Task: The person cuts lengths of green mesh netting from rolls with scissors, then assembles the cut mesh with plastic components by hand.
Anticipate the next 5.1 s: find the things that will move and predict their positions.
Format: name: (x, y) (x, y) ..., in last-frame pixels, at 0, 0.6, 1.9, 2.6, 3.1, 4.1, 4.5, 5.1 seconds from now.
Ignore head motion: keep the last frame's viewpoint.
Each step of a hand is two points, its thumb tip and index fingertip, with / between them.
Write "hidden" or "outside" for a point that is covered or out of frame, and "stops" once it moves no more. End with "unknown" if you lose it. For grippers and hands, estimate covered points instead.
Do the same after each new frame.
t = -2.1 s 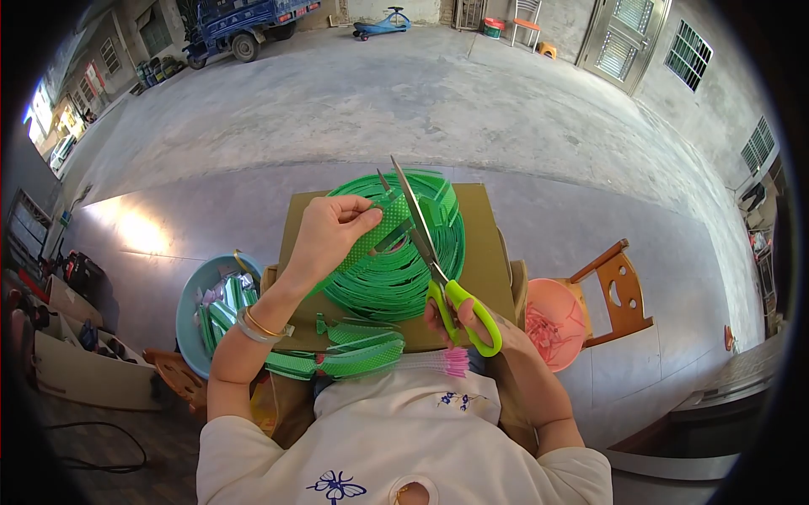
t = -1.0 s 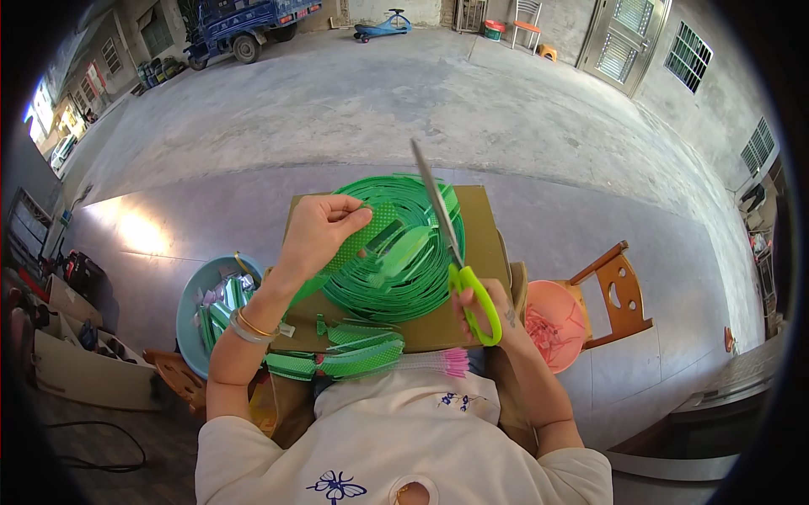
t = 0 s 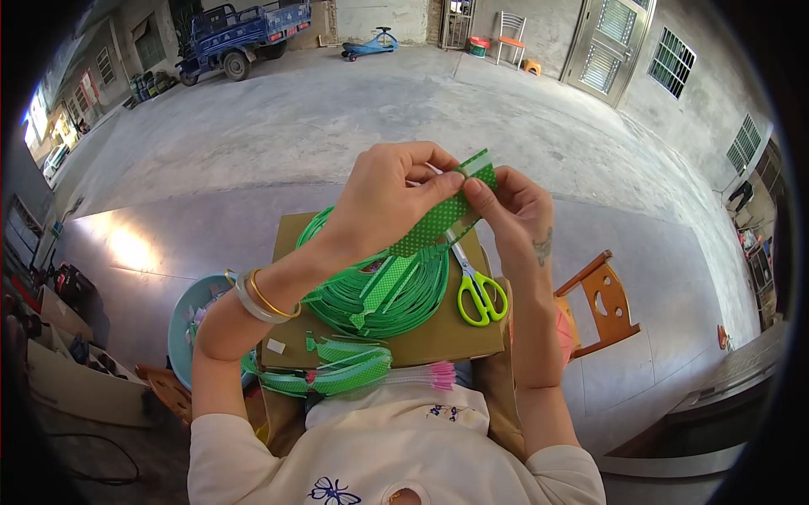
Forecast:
green dotted mesh ribbon strip: (442, 212) (450, 232) (396, 248) (481, 208) (525, 218) (431, 237) (424, 239) (521, 182)
left hand: (457, 189)/(454, 185) (428, 260)/(440, 247) (432, 206)/(425, 209) (360, 286)/(371, 253) (413, 306)/(428, 301) (473, 188)/(466, 183) (456, 176)/(449, 180) (434, 264)/(431, 200)
right hand: (473, 181)/(471, 186) (501, 173)/(486, 181) (386, 234)/(368, 222) (526, 168)/(510, 150) (587, 166)/(572, 148) (491, 191)/(409, 194) (424, 203)/(405, 214) (544, 146)/(540, 146)

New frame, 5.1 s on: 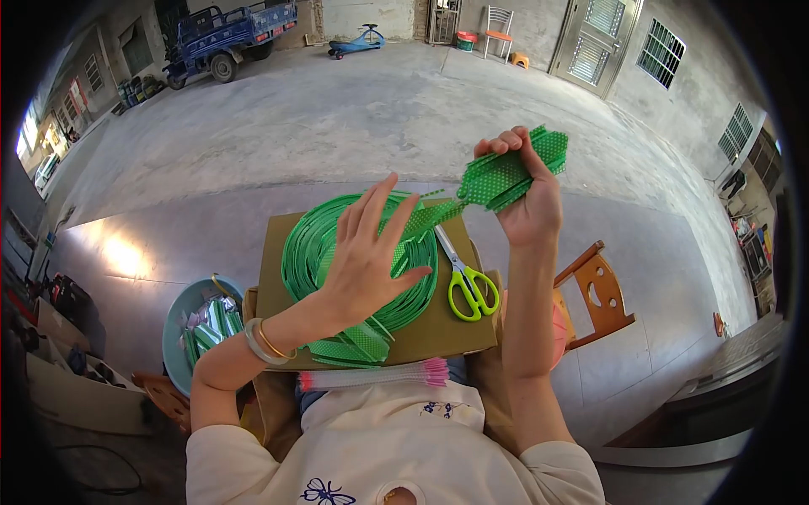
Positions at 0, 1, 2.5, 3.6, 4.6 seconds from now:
green dotted mesh ribbon strip: (506, 174) (501, 117) (555, 184) (415, 240) (471, 222)
left hand: (419, 261)/(413, 195) (293, 155)/(319, 162) (441, 300)/(452, 262) (439, 202)/(441, 190) (347, 316)/(361, 313)
right hand: (529, 136)/(525, 136) (566, 87)/(561, 82) (611, 136)/(606, 134) (455, 192)/(392, 201) (519, 172)/(515, 167)

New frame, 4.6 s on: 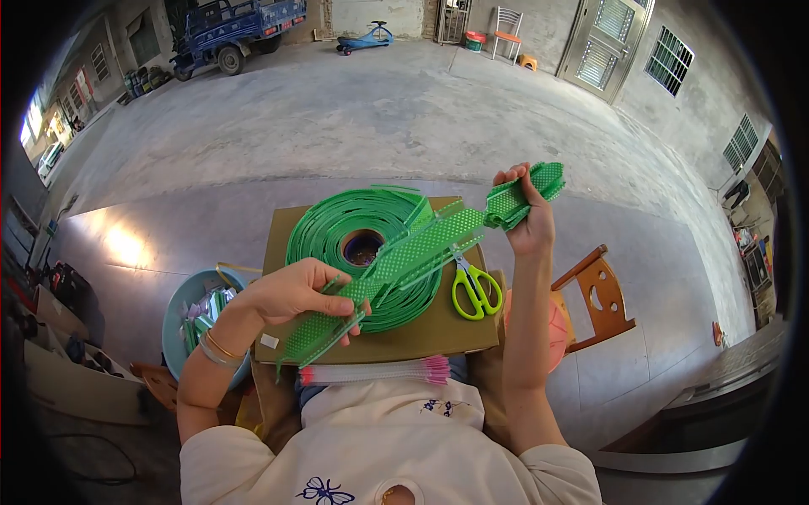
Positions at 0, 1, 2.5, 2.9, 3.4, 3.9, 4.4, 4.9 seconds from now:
green dotted mesh ribbon strip: (480, 220) (420, 276) (416, 271) (412, 270) (387, 247) (395, 287) (391, 279) (423, 260)
left hand: (354, 309)/(368, 307) (401, 287)/(410, 271) (416, 228)/(416, 226) (406, 231)/(408, 217) (390, 220)/(385, 229) (382, 249)/(396, 217) (386, 234)/(402, 199) (388, 295)/(415, 291)
right hand: (528, 173)/(524, 167) (445, 213)/(429, 216) (399, 291)/(378, 275) (395, 270)/(376, 274) (410, 260)/(410, 238) (392, 265)/(391, 248) (383, 274)/(372, 275) (436, 226)/(409, 223)

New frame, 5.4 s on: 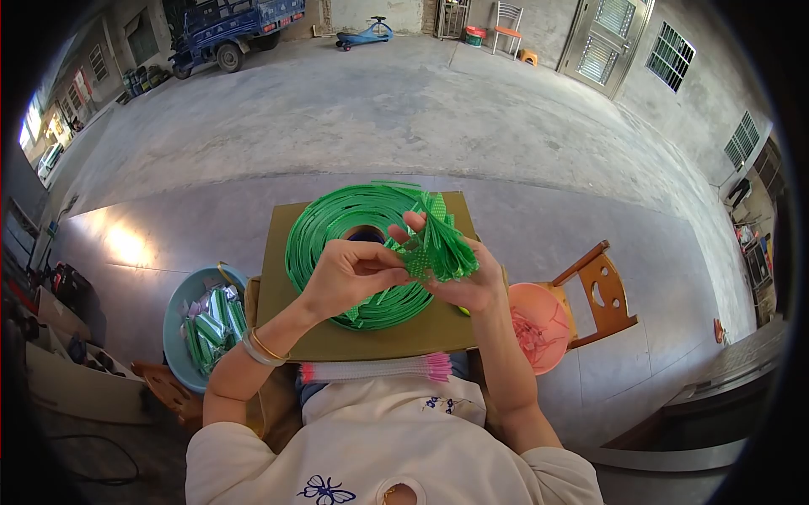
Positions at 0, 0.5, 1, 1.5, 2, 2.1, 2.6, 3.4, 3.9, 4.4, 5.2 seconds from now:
green dotted mesh ribbon strip: (439, 249) (452, 221) (450, 226) (393, 272) (434, 228) (435, 227) (427, 231) (462, 234) (417, 214) (396, 262) (386, 270)
clear plastic bag with white header: hidden hidden hidden hidden hidden hidden hidden (328, 262) (370, 232) (339, 230) (347, 218)
left hand: (402, 276)/(404, 271) (408, 268)/(401, 240) (415, 265)/(407, 253) (376, 237)/(378, 226) (368, 342)/(369, 339) (371, 363)/(371, 359) (364, 382)/(368, 376) (324, 255)/(319, 259) (347, 265)/(361, 228) (330, 232)/(333, 211) (352, 270)/(377, 258)
right hand: (448, 221)/(413, 213) (451, 211)/(433, 203) (445, 222)/(426, 209) (391, 274)/(384, 279) (434, 234)/(423, 245) (438, 233)/(426, 243) (429, 239)/(416, 250) (453, 245)/(425, 236) (416, 209)/(396, 216) (394, 263)/(383, 284) (377, 269)/(370, 288)

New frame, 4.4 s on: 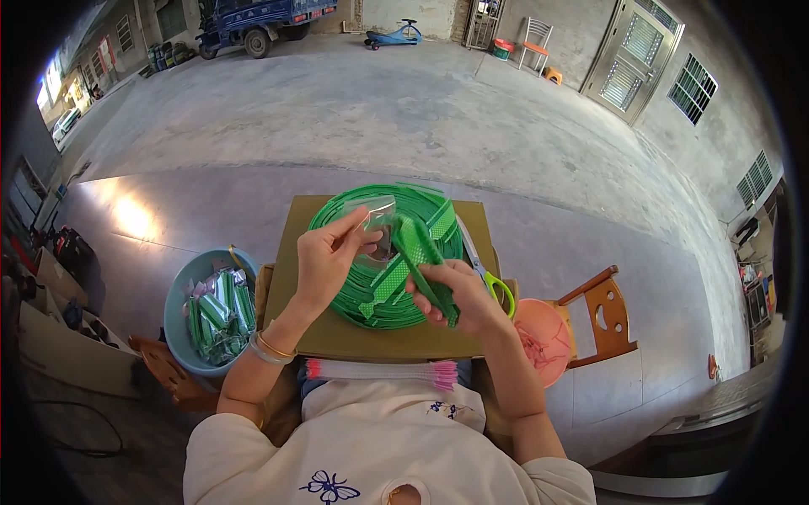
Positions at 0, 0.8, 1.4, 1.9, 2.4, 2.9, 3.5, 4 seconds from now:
green dotted mesh ribbon strip: (423, 265) (412, 272) (407, 265) (397, 263) (380, 258) (362, 249) stops
clear plastic bag with white header: (369, 227) (379, 216) (383, 211) (379, 223) (357, 239) (354, 243) (349, 245) (358, 246)
left hand: (360, 228)/(365, 207) (378, 268)/(405, 259) (378, 268)/(399, 258) (383, 275)/(403, 266) (382, 279)/(394, 264) (394, 296)/(391, 243) (382, 288)/(367, 254) (383, 288)/(367, 252)
right hand: (422, 266)/(408, 285) (404, 269)/(394, 288) (398, 270)/(391, 282) (407, 278)/(392, 292) (411, 289)/(409, 272) (388, 285)/(385, 263) (397, 299)/(397, 287) (495, 256)/(497, 256)

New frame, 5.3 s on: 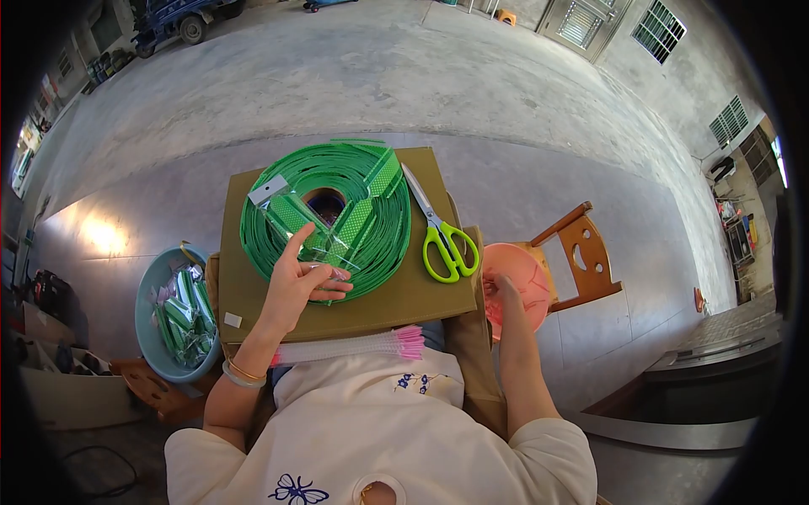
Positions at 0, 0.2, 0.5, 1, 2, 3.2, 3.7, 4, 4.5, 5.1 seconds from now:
green dotted mesh ribbon strip: (300, 223) (300, 223) (297, 222) (306, 239) (330, 251) (337, 250) (338, 248) (335, 249) (335, 230) (164, 215)
clear plastic bag with white header: (296, 220) (297, 219) (294, 219) (306, 237) (330, 248) (336, 242) (337, 240) (334, 241) (335, 213) (158, 207)
left hand: (327, 266)/(310, 229) (329, 268)/(312, 229) (327, 267)/(310, 226) (317, 297)/(317, 242) (340, 308)/(331, 303) (327, 289)/(322, 296) (327, 288)/(322, 296) (331, 293)/(322, 299) (315, 274)/(313, 261) (182, 250)/(193, 244)
right hand: (481, 274)/(484, 276) (491, 277)/(493, 278) (518, 252)/(517, 252) (342, 277)/(325, 250) (368, 301)/(367, 298) (359, 286)/(370, 286) (364, 286)/(364, 267) (361, 270)/(375, 268) (354, 274)/(378, 265) (388, 243)/(395, 241)

